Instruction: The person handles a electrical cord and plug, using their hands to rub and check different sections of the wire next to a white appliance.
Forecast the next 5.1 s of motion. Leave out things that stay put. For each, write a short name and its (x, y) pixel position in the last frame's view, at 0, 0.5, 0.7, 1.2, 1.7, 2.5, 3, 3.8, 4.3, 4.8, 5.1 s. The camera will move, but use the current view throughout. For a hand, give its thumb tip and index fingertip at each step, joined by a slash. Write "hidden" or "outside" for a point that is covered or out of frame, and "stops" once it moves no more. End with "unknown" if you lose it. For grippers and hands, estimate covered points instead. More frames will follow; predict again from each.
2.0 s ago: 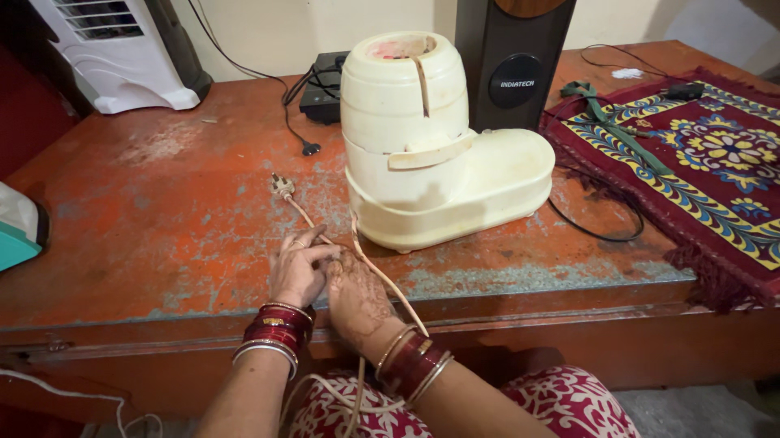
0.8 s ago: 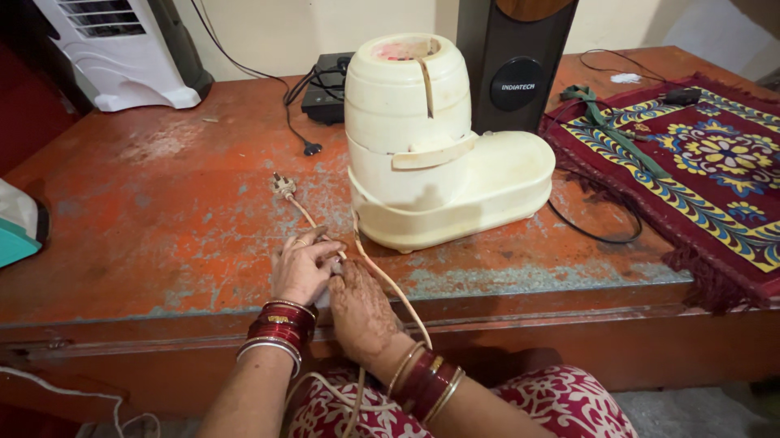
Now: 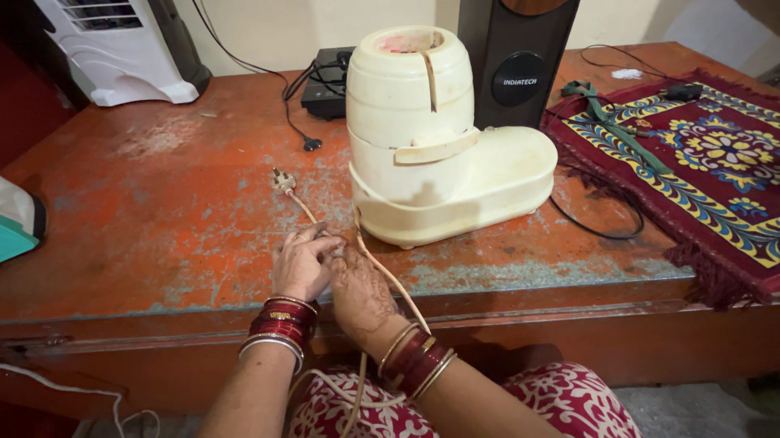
beige power cord with plug: (323, 232) (326, 234) (323, 231) (322, 232) (315, 231) (318, 219) (322, 225) (347, 218) (345, 219) (337, 213) (335, 213)
left hand: (337, 256)/(342, 245) (339, 256)/(340, 244) (336, 259)/(341, 241) (329, 254)/(340, 243) (327, 251)/(335, 242) (323, 245)/(332, 222) (318, 251)/(323, 212) (336, 212)/(340, 195) (340, 224)/(350, 209) (338, 217)/(353, 204) (335, 215)/(347, 201)
right hand: (340, 280)/(340, 264) (341, 288)/(337, 269) (339, 277)/(334, 256) (335, 277)/(338, 258) (329, 266)/(328, 254) (325, 258)/(326, 235) (328, 270)/(324, 229) (340, 263)/(348, 215) (341, 260)/(362, 208) (341, 252)/(348, 232) (341, 253)/(346, 225)

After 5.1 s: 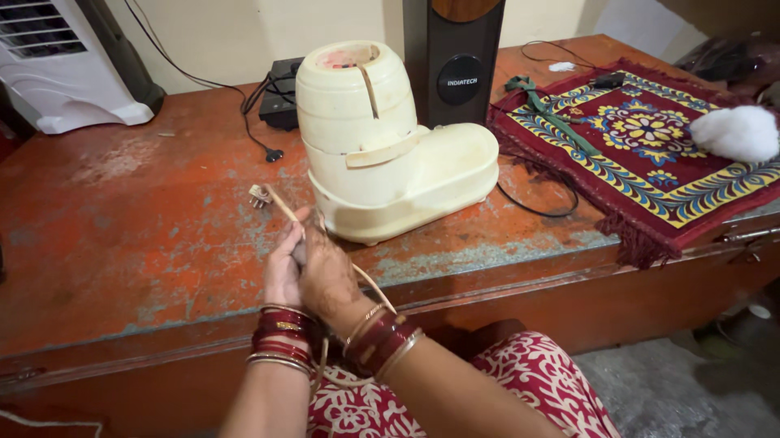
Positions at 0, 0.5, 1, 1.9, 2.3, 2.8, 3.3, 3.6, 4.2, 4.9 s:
beige power cord with plug: (296, 221) (293, 242) (289, 250) (291, 248) (286, 246) (285, 250) (289, 252) (290, 251) (294, 252) (292, 246)
small grey cleaning rag: (300, 253) (295, 262) (294, 264) (293, 269) (295, 260) (297, 268) (293, 271) (300, 272) (298, 268) (304, 259)
left hand: (296, 224)/(307, 209) (280, 237)/(296, 226) (282, 247)/(292, 242) (287, 243)/(313, 227) (282, 240)/(306, 232) (277, 249)/(288, 238) (276, 244)/(302, 233) (278, 244)/(302, 233) (285, 246)/(292, 241) (262, 230)/(273, 222)
right hand: (305, 259)/(308, 232) (302, 270)/(305, 223) (292, 286)/(288, 256) (303, 276)/(291, 259) (303, 265)/(299, 247) (297, 280)/(298, 266) (299, 279)/(298, 264) (294, 277)/(295, 264) (298, 276)/(307, 254) (304, 270)/(322, 262)

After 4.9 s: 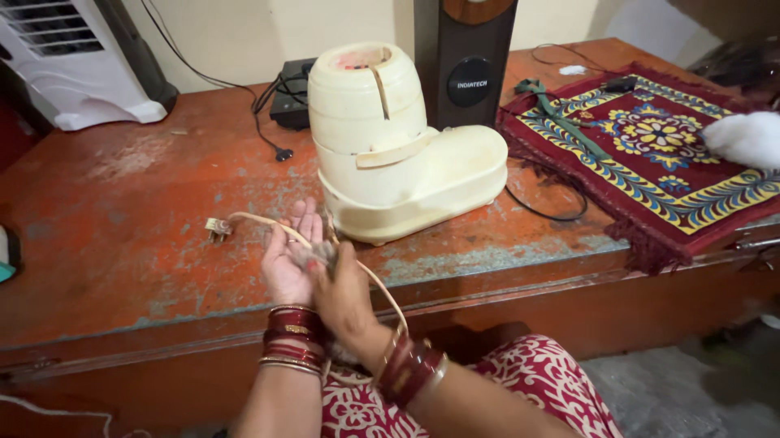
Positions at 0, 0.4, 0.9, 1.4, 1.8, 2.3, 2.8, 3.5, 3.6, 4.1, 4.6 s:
beige power cord with plug: (302, 241) (306, 243) (310, 252) (320, 241) (317, 242) (289, 147) (294, 189) (315, 176) (316, 173) (314, 193) (310, 196)
small grey cleaning rag: (314, 254) (319, 261) (323, 269) (327, 254) (322, 257) (320, 209) (315, 200) (318, 196) (321, 189) (302, 212) (309, 221)
left hand: (274, 225)/(284, 217) (287, 221)/(297, 223) (298, 223)/(309, 219) (315, 230)/(334, 220) (307, 222)/(328, 215) (293, 187)/(307, 162) (308, 207)/(318, 175) (312, 217)/(320, 196) (313, 222)/(320, 192) (301, 220)/(313, 187) (279, 213)/(308, 182)
right hand: (314, 265)/(332, 258) (318, 266)/(332, 263) (322, 273)/(330, 273) (320, 253)/(327, 259) (322, 256)/(330, 252) (288, 148)/(311, 149) (327, 222)/(320, 188) (329, 204)/(320, 177) (331, 200)/(324, 175) (319, 225)/(304, 203) (321, 236)/(311, 209)

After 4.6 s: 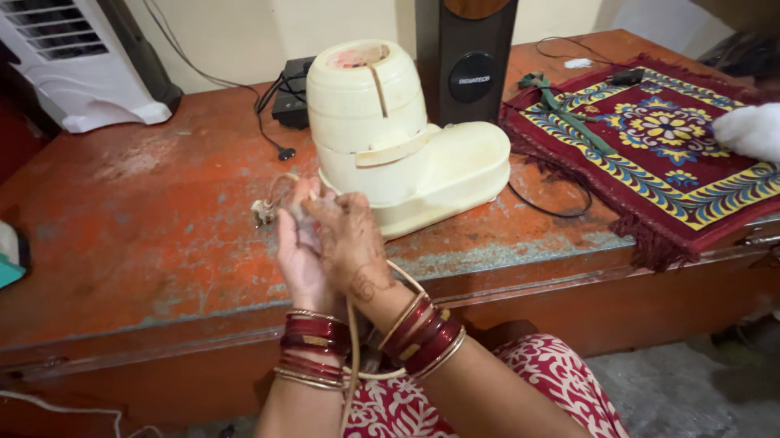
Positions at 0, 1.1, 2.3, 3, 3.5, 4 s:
beige power cord with plug: (307, 193) (301, 210) (297, 207) (298, 207) (300, 219) (315, 203)
small grey cleaning rag: (306, 219) (299, 233) (300, 229) (293, 232) (305, 235) (312, 226)
left hand: (276, 211)/(305, 180) (258, 215)/(288, 182) (261, 213)/(286, 182) (249, 214)/(289, 183) (246, 215)/(284, 185) (265, 200)/(302, 172)
right hand: (319, 233)/(309, 207) (308, 242)/(293, 221) (305, 244)/(290, 211) (304, 239)/(287, 215) (309, 258)/(288, 234) (324, 236)/(304, 208)

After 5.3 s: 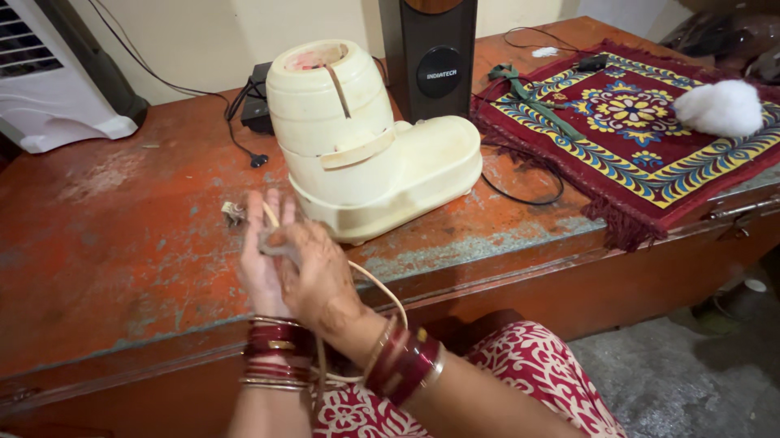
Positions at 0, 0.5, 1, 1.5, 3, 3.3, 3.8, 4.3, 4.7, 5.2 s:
beige power cord with plug: (274, 221) (273, 215) (268, 219) (267, 224) (286, 230) (295, 228) (295, 231) (292, 233) (283, 231) (283, 232)
small grey cleaning rag: (274, 245) (278, 231) (272, 238) (270, 240) (296, 245) (302, 242) (306, 247) (307, 246) (302, 244) (298, 244)
left hand: (247, 214)/(254, 188) (237, 215)/(252, 189) (225, 219)/(244, 193) (216, 221)/(238, 192) (269, 204)/(277, 208) (285, 211)/(289, 207) (278, 206)/(282, 209) (269, 210)/(279, 210) (270, 217)/(281, 214) (266, 214)/(282, 205)
right hand: (289, 258)/(278, 241) (280, 244)/(271, 229) (281, 255)/(264, 241) (279, 257)/(263, 238) (289, 247)/(305, 228) (297, 248)/(308, 232) (291, 247)/(309, 243) (287, 244)/(304, 233) (300, 236)/(310, 232) (294, 253)/(306, 228)

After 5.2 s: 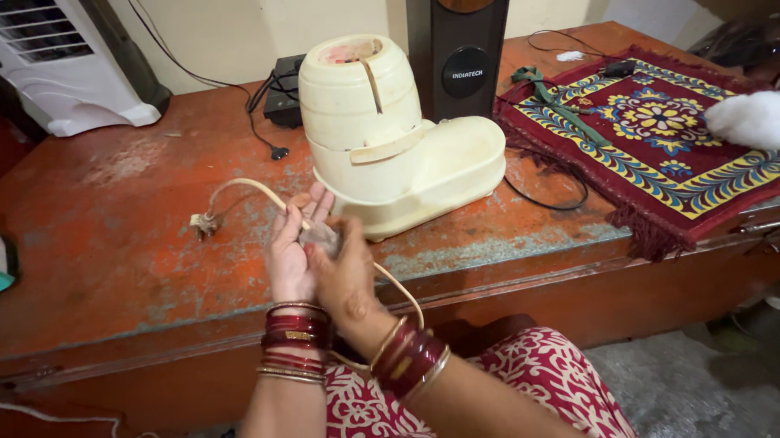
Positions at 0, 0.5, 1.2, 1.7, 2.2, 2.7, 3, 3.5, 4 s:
beige power cord with plug: (305, 225) (305, 225) (311, 227) (308, 220) (303, 230) (308, 221) (305, 228) (311, 231) (305, 242)
small grey cleaning rag: (319, 237) (316, 239) (316, 244) (315, 243) (314, 247) (325, 235) (316, 241) (324, 241) (317, 258)
left hand: (289, 206)/(305, 198) (282, 202)/(298, 189) (284, 197)/(297, 186) (295, 201)/(312, 196) (283, 199)/(314, 198) (298, 210)/(328, 206) (287, 206)/(318, 204) (305, 208)/(320, 204) (284, 207)/(302, 201)
right hand: (316, 246)/(328, 222) (321, 246)/(322, 228) (314, 245)/(326, 236) (317, 234)/(322, 238) (315, 239)/(318, 243) (315, 237)/(326, 239) (313, 247)/(320, 241) (316, 243)/(321, 239) (313, 254)/(321, 251)

